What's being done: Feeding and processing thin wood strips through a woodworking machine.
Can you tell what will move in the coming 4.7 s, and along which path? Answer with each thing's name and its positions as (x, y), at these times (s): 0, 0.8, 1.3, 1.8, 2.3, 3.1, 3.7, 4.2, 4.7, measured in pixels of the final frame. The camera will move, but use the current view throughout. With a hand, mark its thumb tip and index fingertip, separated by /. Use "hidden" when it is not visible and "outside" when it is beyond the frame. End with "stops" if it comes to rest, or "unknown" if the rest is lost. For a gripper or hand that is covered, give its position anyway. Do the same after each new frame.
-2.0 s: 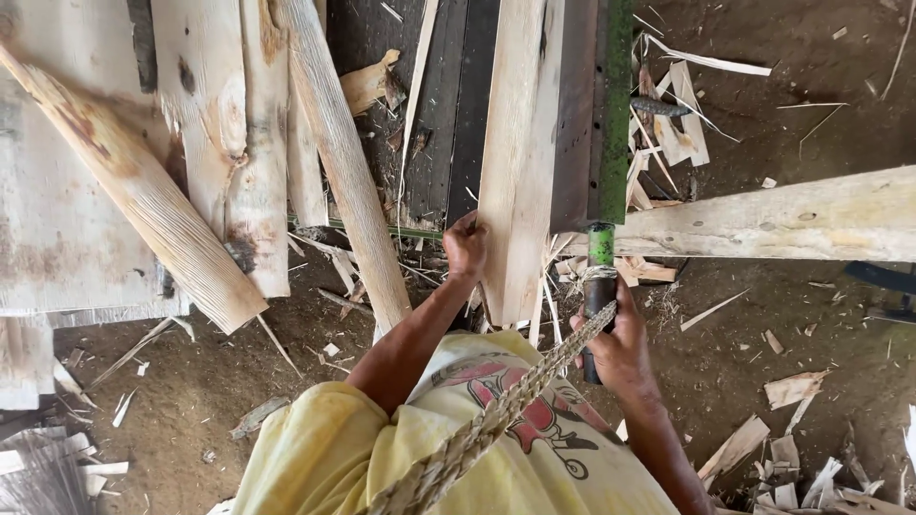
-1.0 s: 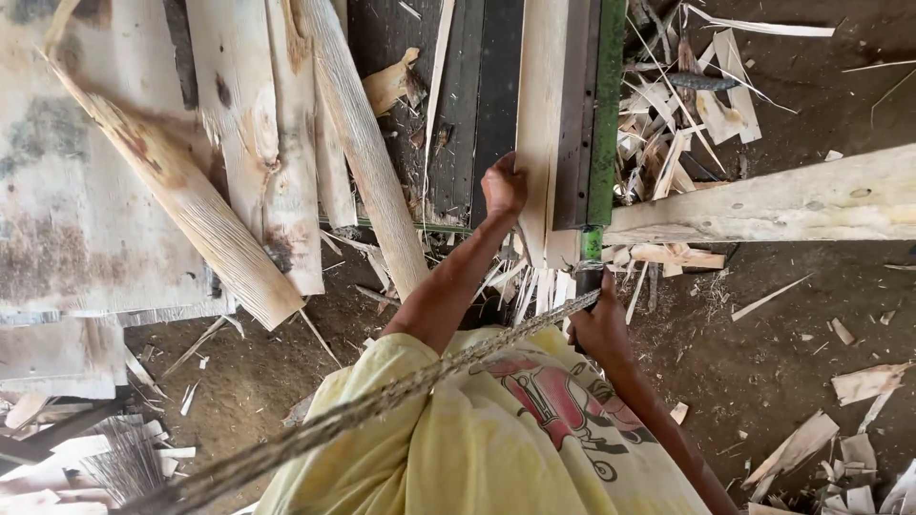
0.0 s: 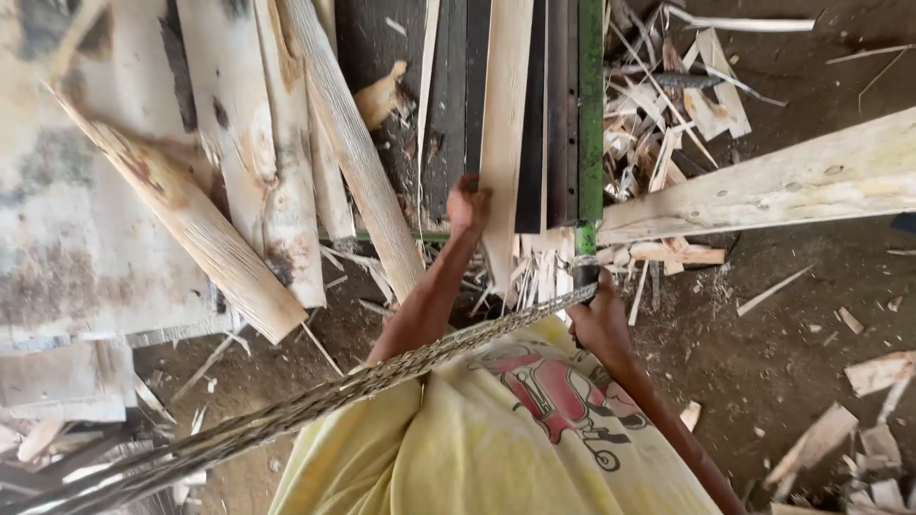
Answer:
thin wood veneer strip: (505, 136) (424, 115) (412, 181) (378, 212) (387, 182) (407, 153) (410, 105) (390, 95) (342, 108)
green cutter blade lever with black handle: (587, 136) (605, 123) (618, 131) (619, 143) (618, 142) (597, 152) (604, 131) (593, 138) (560, 143)
left hand: (485, 192)/(481, 180) (420, 252)/(380, 198) (365, 283)/(375, 259) (360, 308)/(365, 301) (323, 264)/(326, 256) (403, 185)/(416, 188) (405, 117)/(402, 116) (411, 110)/(402, 105) (411, 108)/(409, 104)
right hand: (572, 303)/(587, 271) (587, 304)/(602, 271) (598, 301)/(594, 300) (596, 307)/(598, 292) (596, 298)/(596, 283) (583, 300)/(596, 264) (592, 279)/(602, 245) (577, 268)/(587, 255) (543, 284)/(574, 257)

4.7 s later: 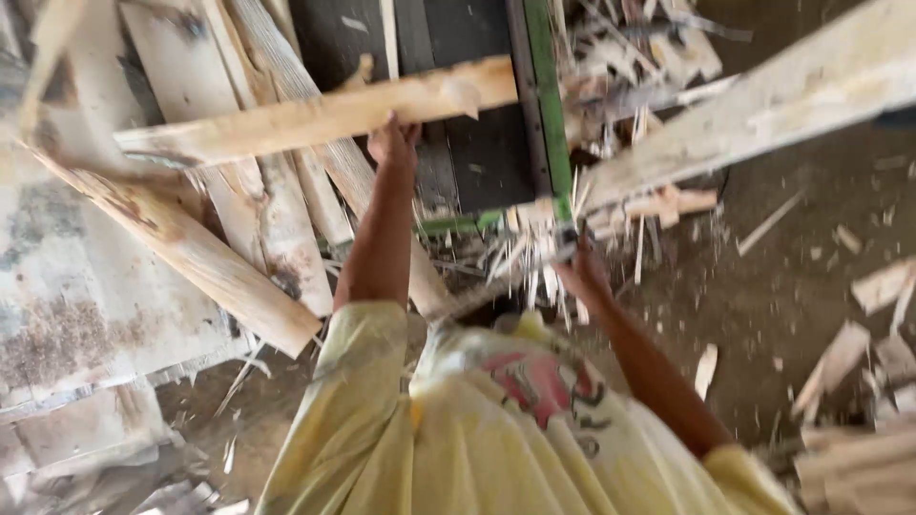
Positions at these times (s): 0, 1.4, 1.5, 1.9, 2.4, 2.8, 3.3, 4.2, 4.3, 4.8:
thin wood veneer strip: (322, 117) (428, 113) (428, 112) (428, 112) (374, 111) (365, 118) (348, 126) (356, 114) (353, 123) (410, 107)
green cutter blade lever with black handle: (547, 114) (599, 122) (598, 121) (593, 120) (579, 109) (583, 102) (580, 98) (546, 121) (553, 118) (570, 105)
left hand: (391, 106)/(388, 103) (463, 201)/(415, 194) (462, 201)/(414, 193) (432, 188)/(427, 181) (290, 212)/(298, 203) (365, 148)/(383, 157) (353, 130)/(351, 132) (371, 121)/(367, 121) (364, 127)/(363, 127) (406, 148)/(386, 135)
right hand: (553, 260)/(580, 228) (595, 265)/(612, 247) (594, 265)/(613, 248) (587, 268)/(603, 244) (581, 265)/(591, 237) (581, 256)/(597, 232) (584, 255)/(598, 228) (555, 265)/(567, 246) (557, 262)/(567, 236) (575, 253)/(586, 237)

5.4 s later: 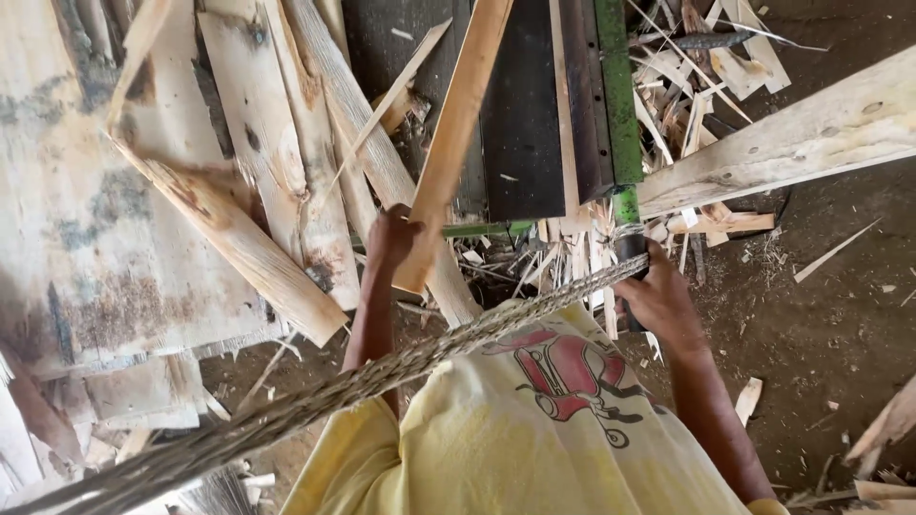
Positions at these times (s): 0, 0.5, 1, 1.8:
thin wood veneer strip: (455, 132) (523, 92) (534, 89) (540, 100)
left hand: (418, 229)/(406, 218) (526, 149)/(496, 109) (529, 135)/(515, 91) (540, 144)/(524, 94)
right hand: (619, 277)/(629, 246) (617, 271)/(628, 233) (598, 266)/(622, 221) (606, 270)/(632, 232)

